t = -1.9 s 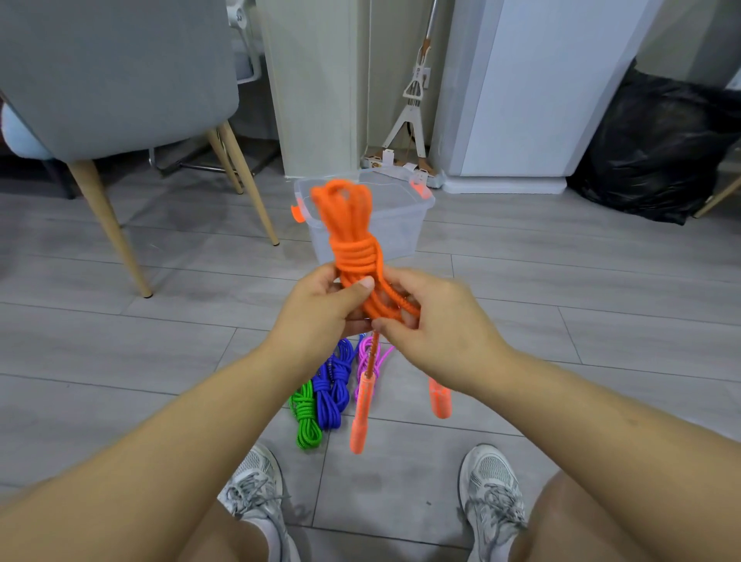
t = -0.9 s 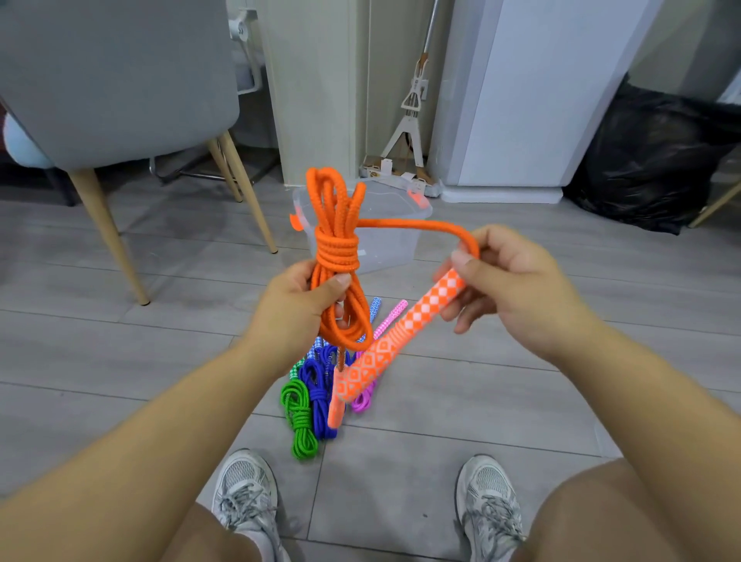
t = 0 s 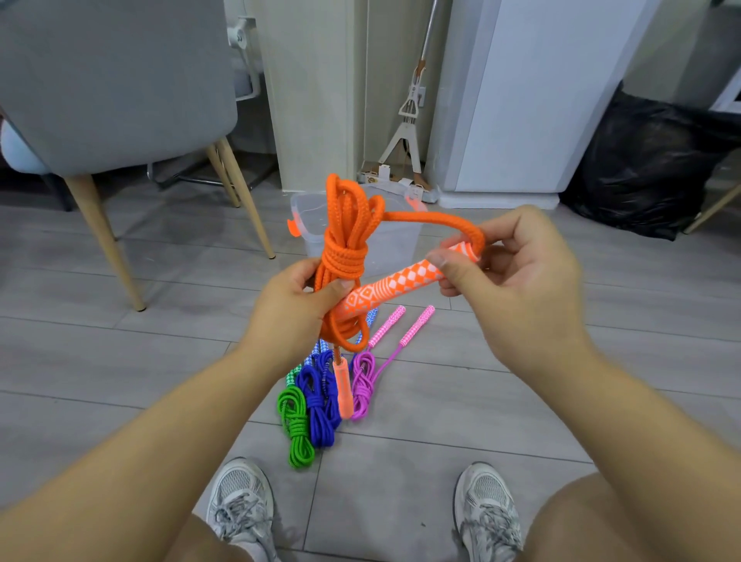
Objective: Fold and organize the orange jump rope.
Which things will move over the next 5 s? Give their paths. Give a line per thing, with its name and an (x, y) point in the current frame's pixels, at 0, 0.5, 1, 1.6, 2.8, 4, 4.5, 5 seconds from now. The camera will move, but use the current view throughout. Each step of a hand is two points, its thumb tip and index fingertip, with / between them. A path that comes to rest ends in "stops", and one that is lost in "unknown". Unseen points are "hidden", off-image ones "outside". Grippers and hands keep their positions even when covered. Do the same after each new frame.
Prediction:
orange jump rope: (344, 262) (340, 258) (379, 297) (422, 310) (407, 341) (438, 346) (442, 360) (432, 351)
left hand: (348, 278)/(352, 268) (348, 274)/(353, 271) (374, 317)/(362, 303) (345, 336)/(339, 334) (333, 336)/(330, 337) (342, 358)/(341, 359) (334, 363)/(333, 365) (358, 390)/(358, 384)
right hand: (431, 253)/(466, 246) (384, 297)/(393, 306) (402, 254)/(405, 256) (466, 297)/(464, 289) (446, 344)/(442, 332) (480, 336)/(477, 336) (483, 355)/(490, 352) (457, 333)/(451, 334)

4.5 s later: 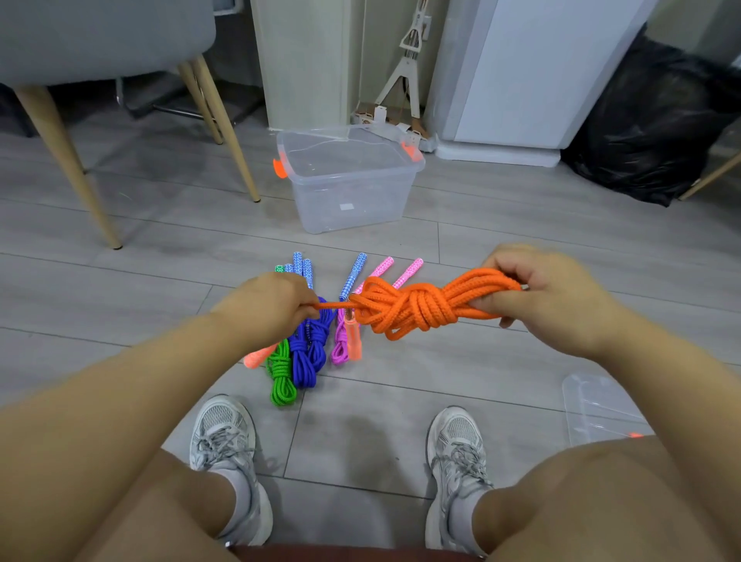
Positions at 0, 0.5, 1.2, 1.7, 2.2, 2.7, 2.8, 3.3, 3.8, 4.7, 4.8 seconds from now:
orange jump rope: (426, 305) (417, 295) (443, 215) (417, 236) (416, 267) (417, 241) (416, 240) (399, 254) (395, 282) (391, 255) (391, 253)
left hand: (316, 304)/(315, 307) (340, 333)/(340, 327) (387, 272)/(389, 237) (383, 270)/(393, 241) (382, 263)/(407, 239) (374, 241)/(366, 238) (379, 244)/(369, 242) (375, 244)/(382, 233) (363, 235)/(358, 242) (372, 224)/(372, 219) (374, 221)/(375, 215)
right hand: (468, 299)/(476, 296) (444, 276)/(438, 277) (463, 182)/(459, 198) (451, 213)/(440, 224) (400, 284)/(405, 263) (398, 249)/(412, 245) (398, 251)/(414, 245) (379, 283)/(391, 241) (405, 309)/(393, 273) (406, 281)/(404, 261) (406, 276)/(399, 254)

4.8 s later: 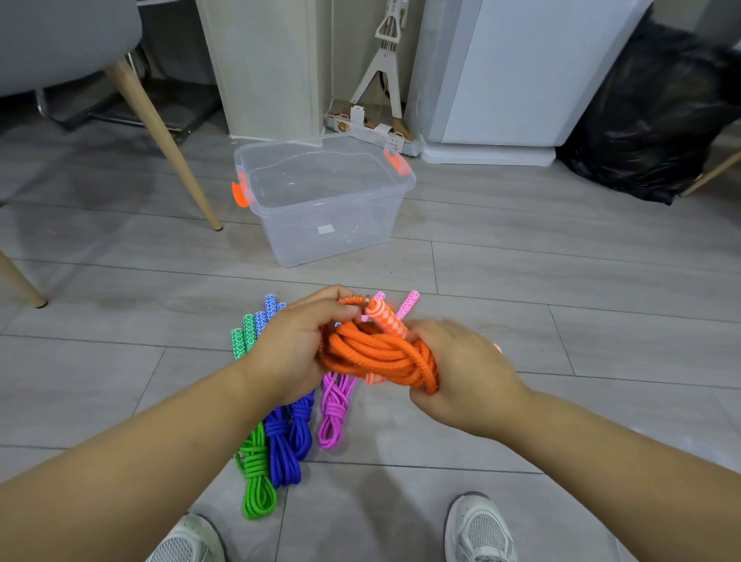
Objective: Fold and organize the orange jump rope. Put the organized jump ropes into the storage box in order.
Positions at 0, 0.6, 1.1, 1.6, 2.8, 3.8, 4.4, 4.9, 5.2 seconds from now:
orange jump rope: (394, 359) (391, 348) (370, 331) (355, 280) (371, 248) (341, 277) (318, 311) stops
clear plastic storage box with orange latches: (324, 199) (324, 199) (324, 199) (324, 199) (352, 235) (378, 282) (372, 280) (377, 277) (371, 286)
left hand: (367, 321)/(368, 315) (375, 293)/(392, 311) (370, 300)/(357, 293) (347, 251)/(348, 266) (303, 276)/(315, 261) (287, 257)/(273, 231) (278, 245)/(273, 237) (280, 260)/(271, 245) (281, 313)/(274, 310)
right hand: (416, 385)/(402, 345) (403, 379)/(390, 327) (368, 370)/(362, 277) (363, 306)/(355, 238) (383, 272)/(370, 211) (338, 292)/(339, 259) (295, 318)/(330, 296) (319, 300)/(326, 287) (350, 300)/(353, 291)

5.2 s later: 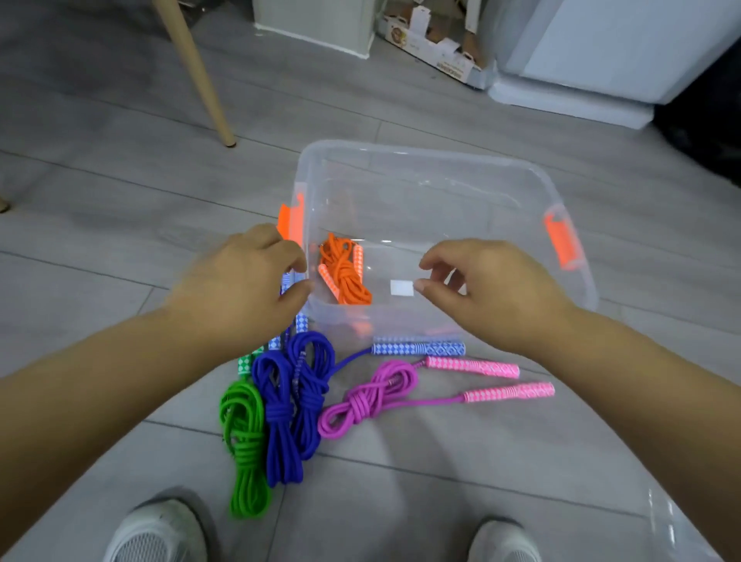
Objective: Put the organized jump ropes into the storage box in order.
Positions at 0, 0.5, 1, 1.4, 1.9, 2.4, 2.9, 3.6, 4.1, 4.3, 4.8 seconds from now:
pink jump rope: (376, 395) (376, 395) (397, 394) (396, 430) (408, 483) (407, 483) (399, 429) (422, 412) (411, 415) (405, 409) (405, 408)
left hand: (311, 283)/(298, 274) (361, 449)/(360, 423) (374, 415)/(376, 379) (368, 413)/(401, 396) (367, 446)/(395, 426) (383, 451)/(403, 418) (376, 438)/(377, 389) (407, 431)/(399, 431) (397, 417)/(397, 429) (387, 422)/(393, 430) (377, 430)/(371, 435)
right hand: (415, 279)/(417, 264) (477, 423)/(479, 419) (466, 386)/(465, 361) (484, 417)/(468, 402) (451, 450)/(444, 441) (455, 454)/(440, 443) (520, 465)/(496, 440) (423, 439)/(436, 433) (422, 453)/(442, 404) (395, 458)/(430, 393) (412, 450)/(419, 388)

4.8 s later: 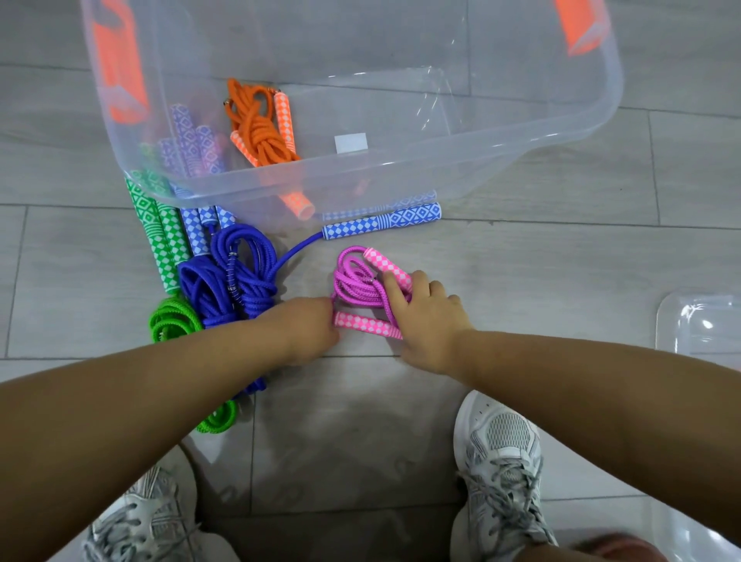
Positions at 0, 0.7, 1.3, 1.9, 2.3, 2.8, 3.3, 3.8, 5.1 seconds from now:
pink jump rope: (373, 294) (419, 281) outside (344, 104) (333, 129) (317, 126) stops
blue jump rope: (250, 276) (250, 276) (250, 276) (250, 276) (250, 276) (250, 276) (250, 276) (250, 276) (349, 326)
left hand: (339, 325)/(333, 330) (301, 308)/(286, 287) outside outside outside outside (189, 85)/(191, 71) (223, 320)/(254, 290) (322, 316)/(314, 254)
right hand: (386, 336)/(387, 269) (486, 331)/(430, 233) (402, 57)/outside (348, 136)/(357, 87) (309, 149)/(337, 114) (310, 133)/(330, 122) (308, 92)/(319, 72) (360, 296)/(363, 282) (417, 290)/(422, 272)

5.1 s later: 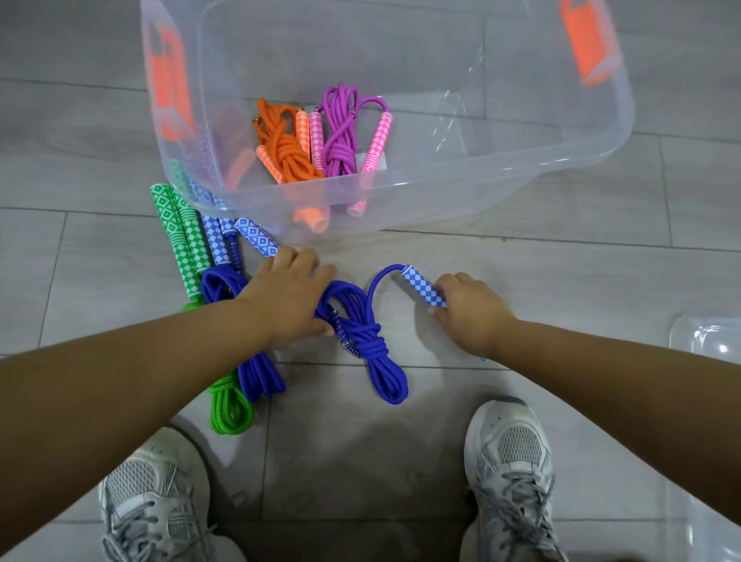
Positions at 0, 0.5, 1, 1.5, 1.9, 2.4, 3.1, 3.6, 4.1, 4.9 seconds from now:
blue jump rope: (364, 336) (379, 322) (413, 302) (392, 288) (385, 291) (372, 350) (392, 342) (394, 336) (395, 334) (387, 338)
left hand: (339, 325)/(333, 265) (355, 298)/(339, 270) (350, 276)/(345, 267) (373, 305)/(371, 310) (365, 273)/(366, 285) (360, 299)/(345, 275) (373, 322)/(388, 292) (395, 339)/(396, 285) (382, 343)/(376, 313) (366, 338)/(369, 330)
right hand: (431, 303)/(436, 286) (368, 365)/(389, 316) (436, 326)/(426, 288) (370, 360)/(417, 276) (395, 351)/(410, 273) (425, 363)/(381, 317) (424, 351)/(414, 289) (422, 362)/(409, 296) (437, 344)/(409, 289) (413, 364)/(402, 315)

